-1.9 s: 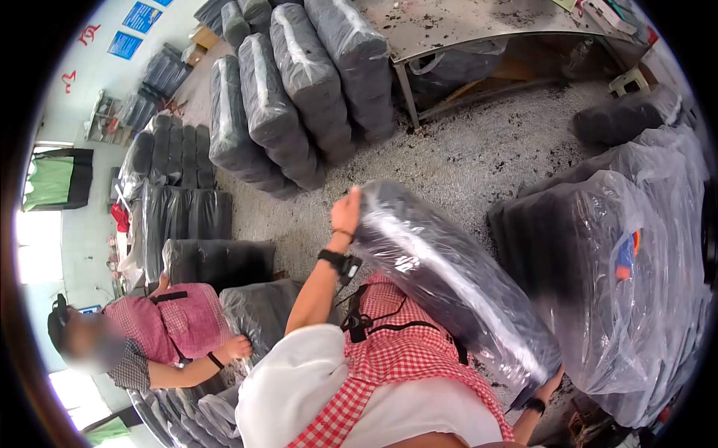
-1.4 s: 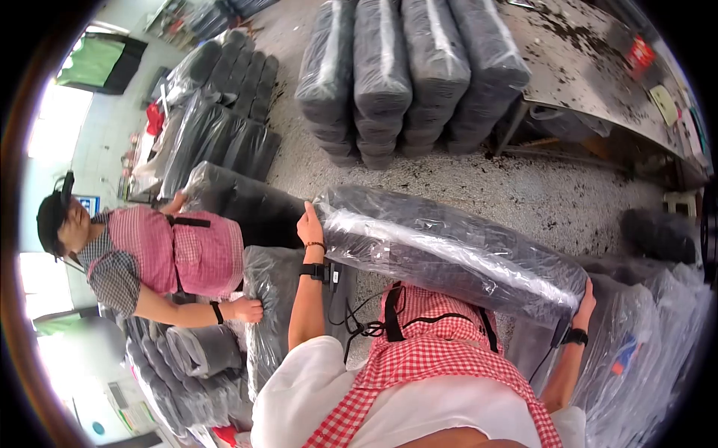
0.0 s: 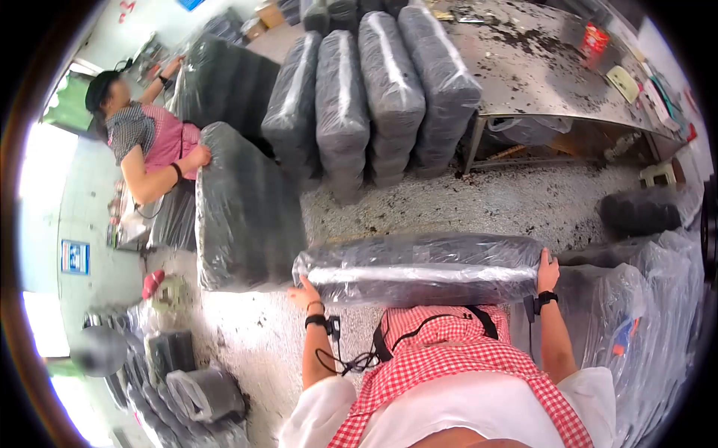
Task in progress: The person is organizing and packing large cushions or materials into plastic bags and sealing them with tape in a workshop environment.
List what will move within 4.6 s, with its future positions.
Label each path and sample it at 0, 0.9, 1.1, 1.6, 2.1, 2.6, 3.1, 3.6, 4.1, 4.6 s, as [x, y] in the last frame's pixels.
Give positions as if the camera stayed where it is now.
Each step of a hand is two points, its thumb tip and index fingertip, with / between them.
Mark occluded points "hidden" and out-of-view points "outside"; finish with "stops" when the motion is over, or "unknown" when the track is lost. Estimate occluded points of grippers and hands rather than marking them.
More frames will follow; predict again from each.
dark bundle in taped plastic bag: [417, 271] [372, 208] [374, 200] [411, 185] [394, 195] stops
dark bundle in clear plastic bag: [600, 330] [600, 330] [600, 330] [600, 330] [600, 330] [618, 367] [566, 378] [562, 362] [514, 328] [572, 365]
blue and orange tape dispenser: [625, 335] [625, 335] [625, 335] [618, 340] [621, 371] [569, 421] [535, 430] [553, 409] [649, 357] [644, 350]
left hand: [302, 272]/[291, 285] [309, 209]/[299, 203] [350, 192]/[329, 183] [490, 156]/[484, 138] [623, 300]/[639, 296] [626, 313]/[625, 310] [560, 332]/[559, 332] [492, 322]/[499, 315] [471, 329]/[470, 318] [569, 387]/[577, 366]
right hand: [546, 246]/[555, 254] [464, 157]/[478, 150] [503, 209]/[509, 198] [625, 339]/[617, 344] [627, 371]/[622, 370] [572, 419]/[574, 415] [552, 413]/[554, 407] [563, 412]/[572, 407] [652, 362]/[648, 368] [608, 386]/[614, 373]

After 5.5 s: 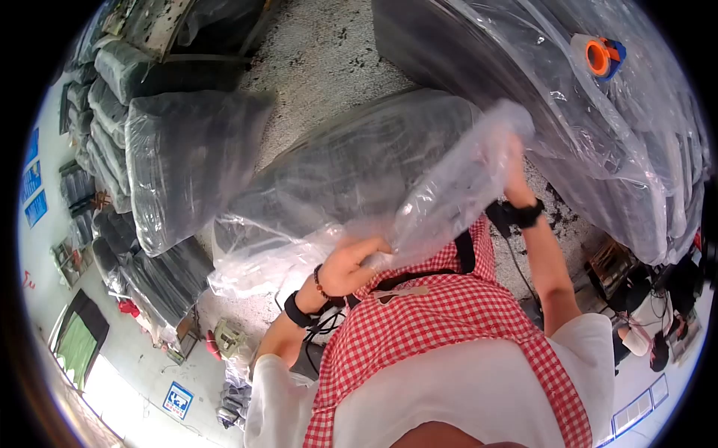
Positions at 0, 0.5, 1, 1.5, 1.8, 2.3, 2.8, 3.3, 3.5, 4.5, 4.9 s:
dark bundle in clear plastic bag: [359, 190] [336, 191] [353, 175] [339, 177] [332, 169] [342, 179] [364, 172] [354, 173] [347, 178] [326, 146] [335, 166]
blue and orange tape dispenser: [600, 56] [600, 56] [600, 56] [600, 56] [600, 56] [600, 56] [598, 69] [465, 243] [453, 245] [434, 254] [447, 216]
left hand: [389, 264]/[391, 254] [395, 192]/[390, 163] [419, 193]/[420, 188] [415, 175]/[412, 161] [413, 152]/[406, 148] [405, 180]/[393, 186] [404, 161]/[389, 167] [405, 161]/[391, 166] [404, 169]/[391, 173] [382, 102]/[370, 107] [366, 169]/[357, 140]
right hand: [477, 144]/[468, 142] [440, 176]/[437, 175] [464, 171]/[456, 151] [426, 187]/[433, 164] [421, 168]/[427, 135] [416, 174]/[426, 176] [605, 79]/[611, 87] [482, 258]/[479, 222] [494, 267]/[462, 252] [439, 265]/[441, 258] [448, 218]/[455, 217]

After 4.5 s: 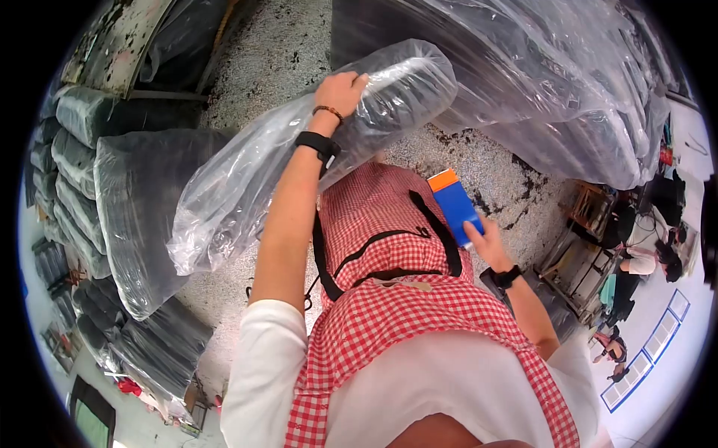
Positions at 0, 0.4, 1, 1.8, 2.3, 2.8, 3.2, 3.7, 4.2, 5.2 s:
dark bundle in clear plastic bag: [309, 146] [333, 154] [337, 174] [317, 195] [304, 158] [344, 191] [337, 203] [337, 205] [330, 211] [290, 142]
blue and orange tape dispenser: [455, 205] [447, 177] [423, 111] [311, 156] [366, 199] [351, 144] [309, 185] [299, 187] [296, 181] [303, 264]
left hand: [369, 74]/[355, 85] [371, 135]/[358, 107] [327, 181]/[314, 180] [330, 177]/[326, 183] [303, 130]/[296, 137] [289, 255]/[282, 234] [277, 262]/[257, 248] [303, 257]/[299, 243] [317, 256]/[307, 240] [220, 145]/[222, 147]
right hand: [463, 213]/[460, 211] [450, 177]/[454, 178] [413, 147]/[432, 140] [305, 131]/[308, 148] [377, 211]/[386, 206] [367, 192]/[356, 157] [338, 224]/[333, 224] [325, 226]/[318, 223] [323, 220]/[315, 218] [316, 274]/[315, 270]

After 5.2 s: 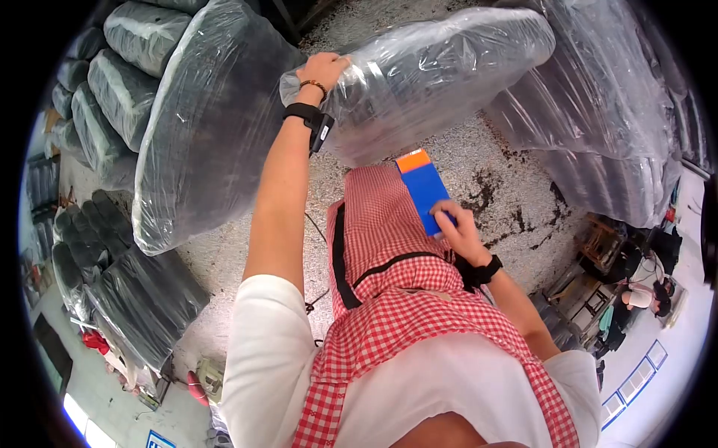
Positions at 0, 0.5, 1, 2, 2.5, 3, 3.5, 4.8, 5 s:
dark bundle in clear plastic bag: [421, 84] [421, 89] [470, 131] [499, 147] [361, 151] [388, 190] [364, 182] [305, 110] [305, 110]
dark bundle in open plastic bag: [578, 101] [578, 101] [578, 101] [578, 101] [578, 101] [578, 101] [578, 101] [596, 87] [631, 80]
blue and orange tape dispenser: [425, 190] [394, 182] [589, 132] [590, 109] [555, 172] [504, 104] [468, 82] [655, 170] [656, 156]
left hand: [349, 59]/[341, 66] [361, 108]/[350, 111] [431, 189]/[424, 190] [549, 188]/[529, 152] [309, 249]/[301, 235] [336, 320]/[326, 320] [321, 287]/[342, 315] [593, 11]/outside outside
right hand: [436, 204]/[432, 202] [398, 165]/[394, 159] [591, 121]/[589, 117] [591, 124]/[592, 133] [567, 222]/[569, 216] [490, 121]/[483, 121] [432, 87]/[441, 98] [651, 149]/[648, 153] [652, 151]/[649, 151]

